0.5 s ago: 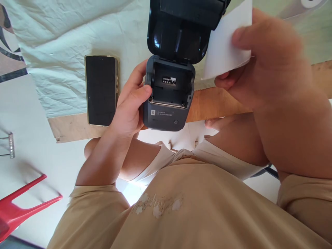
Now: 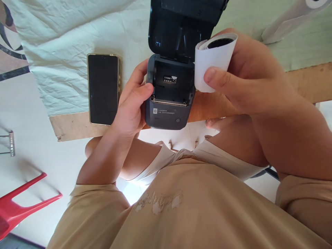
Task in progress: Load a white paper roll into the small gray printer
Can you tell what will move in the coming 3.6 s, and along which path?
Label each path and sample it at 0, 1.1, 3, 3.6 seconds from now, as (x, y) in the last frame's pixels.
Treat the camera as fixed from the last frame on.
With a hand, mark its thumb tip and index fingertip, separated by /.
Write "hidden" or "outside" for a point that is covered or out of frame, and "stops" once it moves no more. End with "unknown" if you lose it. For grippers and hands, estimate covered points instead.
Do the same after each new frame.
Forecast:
small white paper roll: hidden (222, 53) (196, 82) (167, 86)
left hand: (145, 81)/(158, 61) (147, 73)/(156, 61) (150, 74)/(160, 63) (147, 77)/(155, 64)
right hand: (198, 78)/(199, 62) (213, 69)/(204, 46) (186, 94)/(184, 77) (182, 81)/(181, 90)

